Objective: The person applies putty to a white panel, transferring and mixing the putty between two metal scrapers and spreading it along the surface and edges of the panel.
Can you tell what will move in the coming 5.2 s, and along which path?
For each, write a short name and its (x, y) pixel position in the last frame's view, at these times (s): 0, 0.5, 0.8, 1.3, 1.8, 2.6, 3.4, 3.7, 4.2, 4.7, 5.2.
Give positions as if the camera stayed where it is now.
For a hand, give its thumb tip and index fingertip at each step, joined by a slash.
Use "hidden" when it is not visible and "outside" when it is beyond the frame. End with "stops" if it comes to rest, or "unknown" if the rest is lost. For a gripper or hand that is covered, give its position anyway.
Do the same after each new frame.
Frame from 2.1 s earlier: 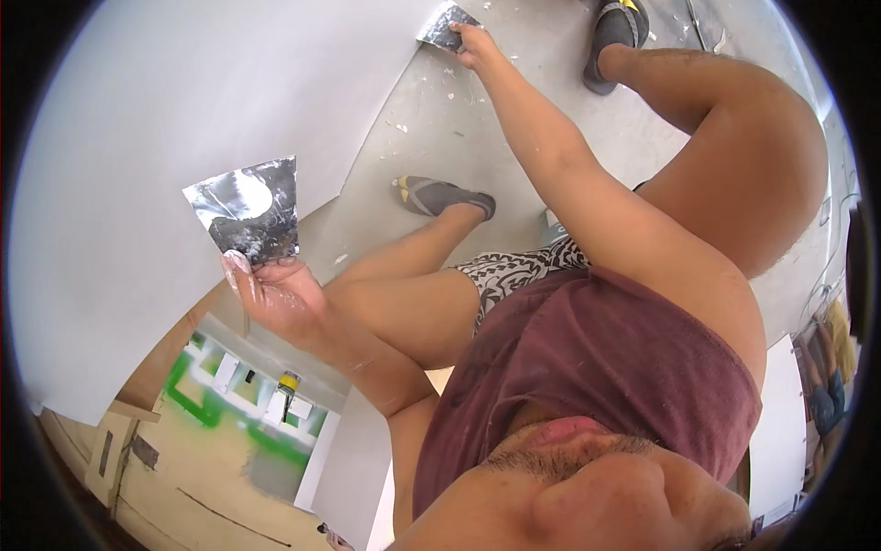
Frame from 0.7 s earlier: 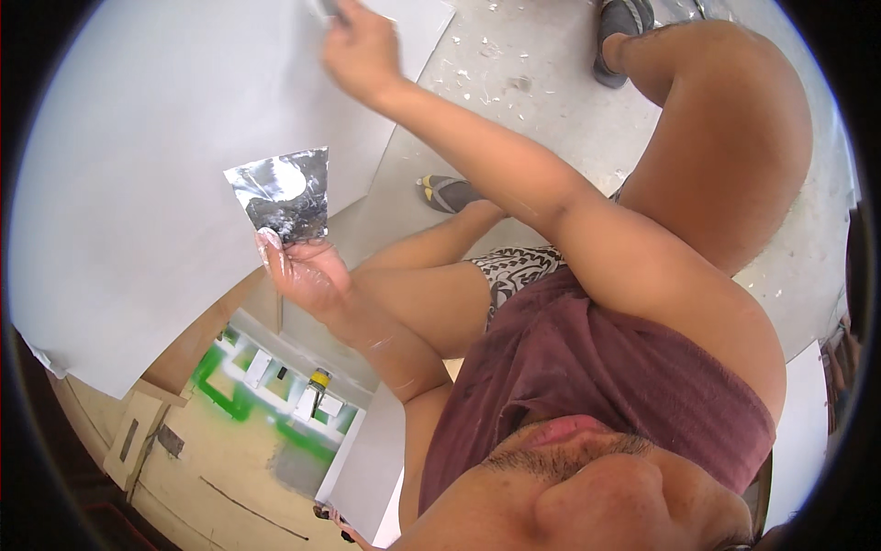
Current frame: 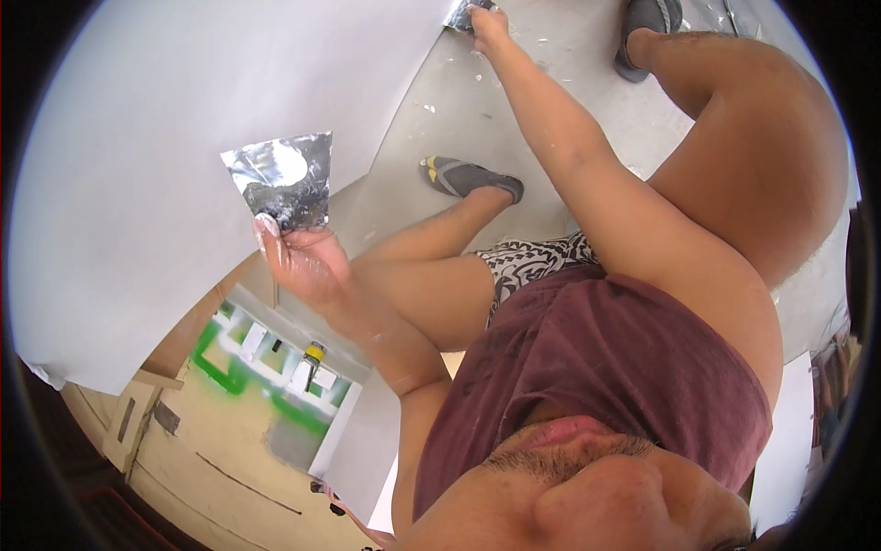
metal putty scraper: (284, 180) (292, 197) (281, 188) (275, 184) (280, 174) (291, 161) (290, 174) (289, 187) (281, 193) (285, 203) (284, 206)
metal putty scraper: (465, 14) (385, 6) (297, 13) outside (290, 40) (344, 77) outside (451, 19) (387, 10) (361, 25) (455, 9)
left hand: (262, 227)/(261, 211) (273, 238)/(270, 222) (266, 230)/(263, 215) (259, 228)/(254, 207) (266, 215)/(261, 193) (274, 207)/(270, 189) (272, 214)/(270, 197) (266, 232)/(266, 212) (262, 237)/(260, 222) (277, 246)/(269, 233) (274, 250)/(267, 233)
right hand: (465, 6)/(468, 3) outside (312, 22)/outside outside (298, 50)/(293, 35) (333, 65)/(321, 59) outside (454, 14)/(451, 11) outside (365, 23)/(355, 8) (452, 4)/outside

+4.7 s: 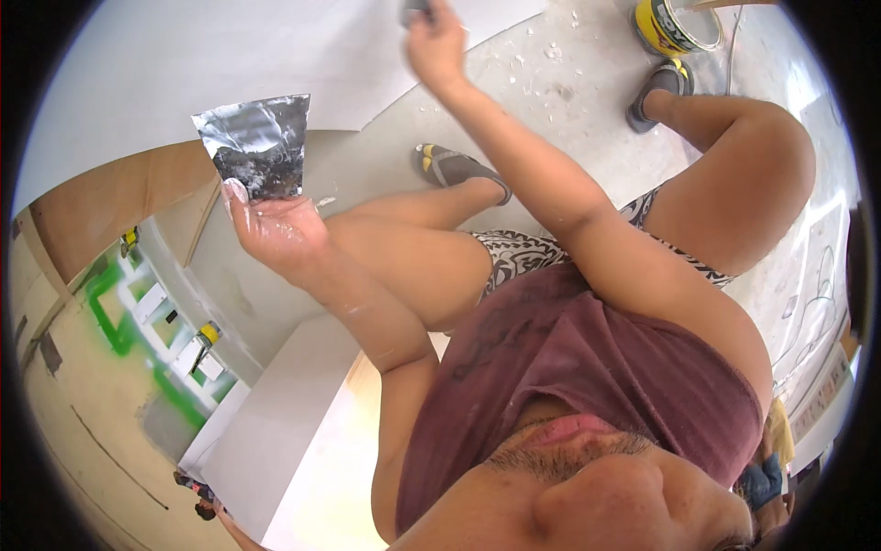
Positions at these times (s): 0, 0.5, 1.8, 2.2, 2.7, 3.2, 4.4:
metal putty scraper: (257, 146) (256, 148) (243, 165) (241, 167) (253, 144) (237, 160) (238, 159)
metal putty scraper: (416, 11) (484, 41) (497, 45) (484, 37) (452, 26) (403, 14) hidden
left hand: (229, 190)/(225, 173) (226, 191)/(224, 171) (218, 204)/(223, 186) (214, 205)/(219, 186) (222, 186)/(226, 170) (212, 206)/(216, 178) (216, 200)/(218, 180)
right hand: (420, 10)/outside (486, 35)/(490, 32) (499, 42)/(499, 39) (488, 28)/(490, 26) outside (404, 27)/(404, 2) (319, 13)/outside

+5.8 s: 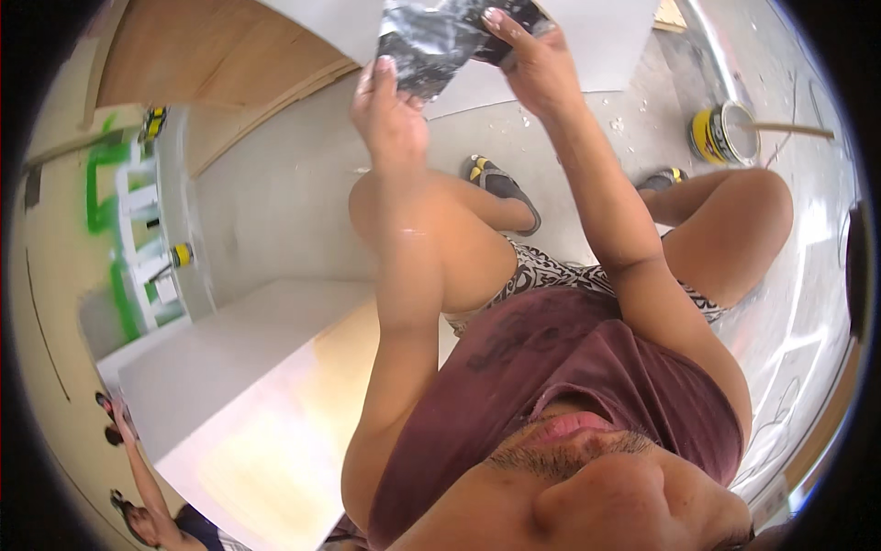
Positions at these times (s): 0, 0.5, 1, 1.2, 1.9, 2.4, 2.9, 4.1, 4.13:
metal putty scraper: (424, 41) (402, 47) (460, 73) (435, 68) (385, 74) (366, 78) (362, 76) (402, 54) (405, 55)
metal putty scraper: (507, 28) (521, 37) (563, 19) (581, 15) (579, 23) (592, 26) (604, 30) (471, 13) (470, 24)
left hand: (379, 63)/(387, 52) (363, 59)/(368, 47) (434, 74)/(431, 69) (400, 71)/(402, 64) (350, 81)/(350, 72) (327, 93)/(333, 79) (323, 89)/(333, 74) (361, 59)/(369, 51) (365, 57)/(374, 49)
right hand: (486, 15)/(475, 3) (513, 39)/(510, 29) (568, 15)/(566, 9) (581, 14)/(590, 5) (582, 19)/(589, 10) outside (609, 23)/(618, 16) (488, 5)/outside (484, 16)/outside

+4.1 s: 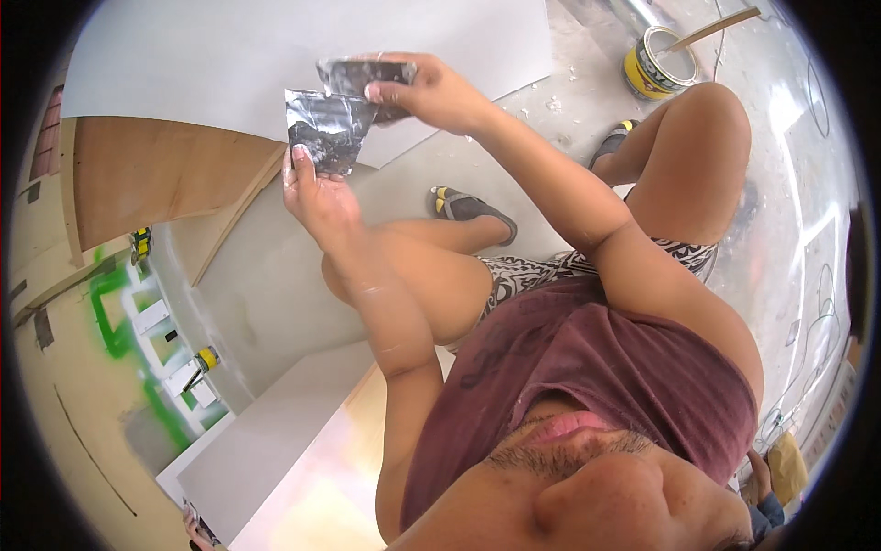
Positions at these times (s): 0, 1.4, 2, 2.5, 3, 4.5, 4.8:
metal putty scraper: (326, 131) (393, 105) (388, 105) (386, 99) (390, 94) (560, 67) (511, 75)
metal putty scraper: (366, 83) outside outside outside hidden (597, 28) (564, 46)
left hand: (293, 148)/(300, 134) (357, 124)/(362, 113) (345, 125)/(355, 111) (355, 114)/(350, 104) (363, 108)/(352, 100) (541, 61)/(534, 45) (497, 73)/(487, 65)
right hand: (374, 71)/(359, 48) outside outside outside unknown

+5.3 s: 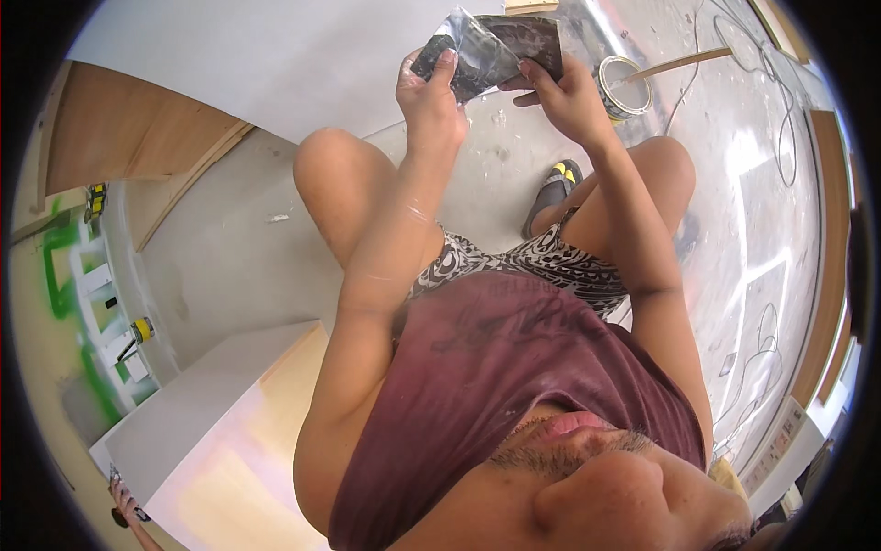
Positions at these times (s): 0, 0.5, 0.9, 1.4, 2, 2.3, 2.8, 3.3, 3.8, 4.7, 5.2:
metal putty scraper: (464, 55) (456, 60) (450, 61) (435, 56) (473, 76) (483, 127) (466, 80) (468, 81) (452, 78) (428, 86) (473, 123)
metal putty scraper: (527, 47) (514, 57) (505, 55) (541, 40) (524, 82) (517, 98) (523, 74) (528, 75) (521, 96) (550, 73) (515, 87)
left hand: (453, 52)/(438, 45) (449, 56)/(437, 48) (441, 59)/(427, 52) (414, 53)/(408, 46) (483, 87)/(476, 58) (491, 110)/(486, 87) (480, 90)/(476, 64) (484, 97)/(476, 66) (441, 74)/(453, 68) (420, 82)/(443, 89) (489, 119)/(502, 131)
right hand: (524, 61)/(512, 58) (506, 80)/(500, 77) (504, 71)/(496, 60) (543, 40)/(538, 33) (514, 60)/(525, 61) (505, 80)/(516, 73) (521, 52)/(529, 55) (519, 54)/(523, 59) (509, 73)/(519, 63) (542, 42)/(542, 47) (495, 85)/(501, 74)

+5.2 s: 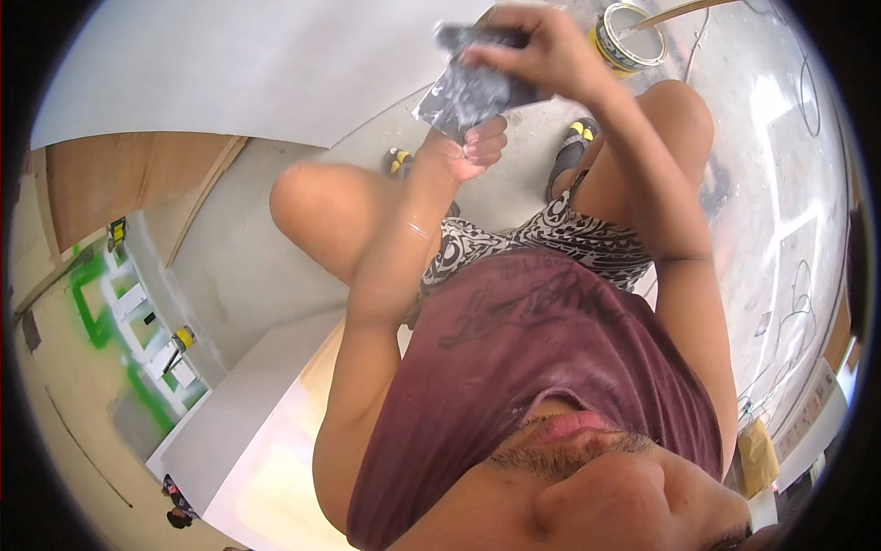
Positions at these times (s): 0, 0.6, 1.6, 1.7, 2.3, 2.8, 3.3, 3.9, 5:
metal putty scraper: (458, 101) (418, 52) (410, 53) (405, 54) (388, 56) (400, 61) (396, 60) (403, 61) (373, 56)
metal putty scraper: (493, 58) (478, 49) (476, 33) (472, 35) (473, 34) (479, 47) (470, 51) (474, 78) (507, 42)
left hand: (475, 93)/(491, 104) (396, 51)/(382, 64) (393, 48)/(384, 64) (394, 48)/(382, 65) (387, 50)/(356, 67) (408, 56)/(365, 69) (404, 52)/(361, 65) (424, 58)/(372, 62) (345, 60)/(335, 64)
right hand: (467, 60)/(476, 44) (476, 46)/(470, 27) (512, 11)/outside (472, 31)/(445, 9) (454, 57)/(441, 52) (458, 68)/(458, 70) (446, 68)/(444, 68) (449, 82)/(454, 87) (493, 40)/(500, 41)

